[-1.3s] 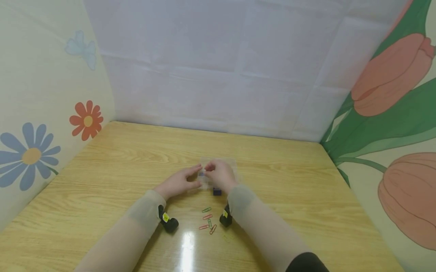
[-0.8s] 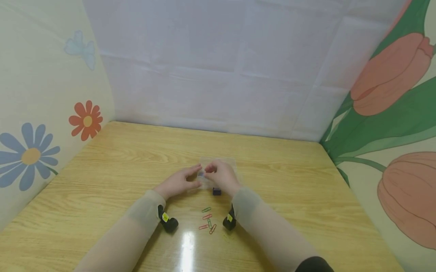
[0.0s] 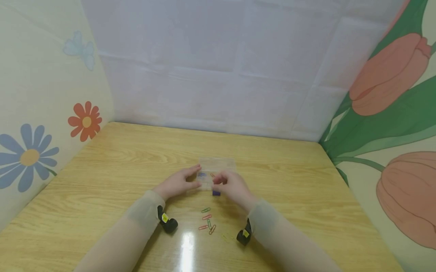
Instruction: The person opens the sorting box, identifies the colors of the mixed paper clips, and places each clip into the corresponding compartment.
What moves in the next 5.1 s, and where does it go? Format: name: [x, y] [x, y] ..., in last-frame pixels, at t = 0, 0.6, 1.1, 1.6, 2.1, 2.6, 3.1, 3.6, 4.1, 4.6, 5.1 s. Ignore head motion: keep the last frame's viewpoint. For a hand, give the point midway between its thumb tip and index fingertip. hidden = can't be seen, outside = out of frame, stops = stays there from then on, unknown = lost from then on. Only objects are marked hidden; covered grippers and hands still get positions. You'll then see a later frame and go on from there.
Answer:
dark red paper clip: [212, 230] [212, 230] [212, 230] [212, 230] [211, 230] [211, 230] [213, 221] [217, 176] [214, 173] hidden hidden
right hand: [205, 184] [210, 198] [210, 214] [205, 229] [206, 230] [206, 232] [207, 221] [211, 178] [207, 173] stops

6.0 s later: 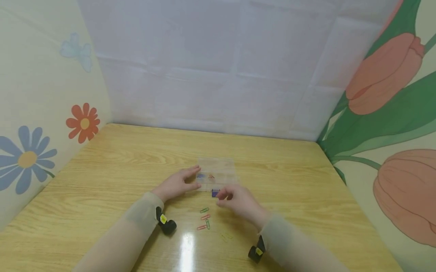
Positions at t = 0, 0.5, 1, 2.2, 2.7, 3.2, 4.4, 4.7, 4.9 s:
yellow paper clip: [223, 232] [223, 232] [223, 232] [227, 231] [226, 211] [228, 188] [220, 175] stops
right hand: [209, 201] [212, 213] [215, 228] [222, 232] [219, 211] [221, 188] [213, 175] stops

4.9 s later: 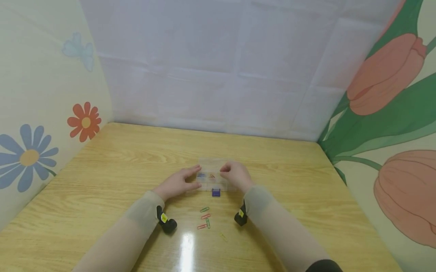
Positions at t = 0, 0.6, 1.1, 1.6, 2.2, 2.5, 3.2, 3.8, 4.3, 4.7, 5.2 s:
yellow paper clip: [223, 236] [223, 236] [223, 236] [223, 236] [223, 236] [222, 236] [223, 217] [228, 178] [224, 171] [221, 174] [221, 177]
right hand: [213, 173] [212, 181] [213, 212] [216, 236] [215, 237] [216, 238] [216, 217] [221, 178] [217, 170] [215, 171] [213, 174]

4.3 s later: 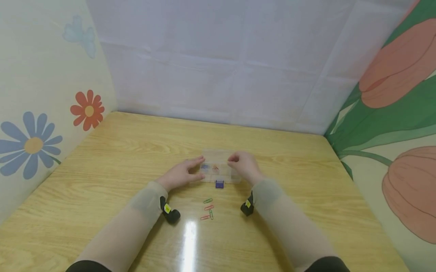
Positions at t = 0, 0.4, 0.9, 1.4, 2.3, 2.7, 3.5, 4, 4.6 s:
green paper clip: [208, 201] [208, 201] [208, 201] [208, 201] [208, 201] [207, 201] [209, 201] [219, 188] [237, 171]
right hand: [220, 162] [218, 164] [216, 167] [209, 183] [202, 198] [200, 200] [202, 200] [214, 190] [230, 172]

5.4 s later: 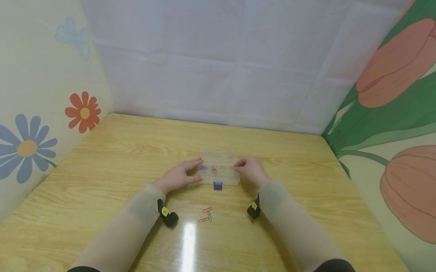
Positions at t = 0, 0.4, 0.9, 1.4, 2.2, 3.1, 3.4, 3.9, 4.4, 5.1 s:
pink paper clip: [207, 209] [207, 209] [207, 209] [207, 209] [207, 209] [207, 208] [207, 208] [214, 200] [225, 184] [234, 172]
right hand: [227, 169] [226, 168] [223, 169] [215, 178] [202, 201] [200, 209] [201, 208] [207, 198] [217, 183] [228, 172]

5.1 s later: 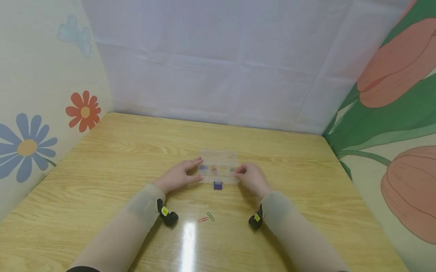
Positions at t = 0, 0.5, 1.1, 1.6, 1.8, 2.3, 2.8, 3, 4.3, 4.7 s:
pink paper clip: [202, 219] [202, 219] [202, 219] [202, 219] [202, 219] [202, 219] [202, 219] [202, 219] [201, 219] [211, 200]
right hand: [227, 175] [226, 176] [225, 176] [218, 181] [215, 185] [207, 198] [195, 217] [193, 220] [195, 220] [204, 200]

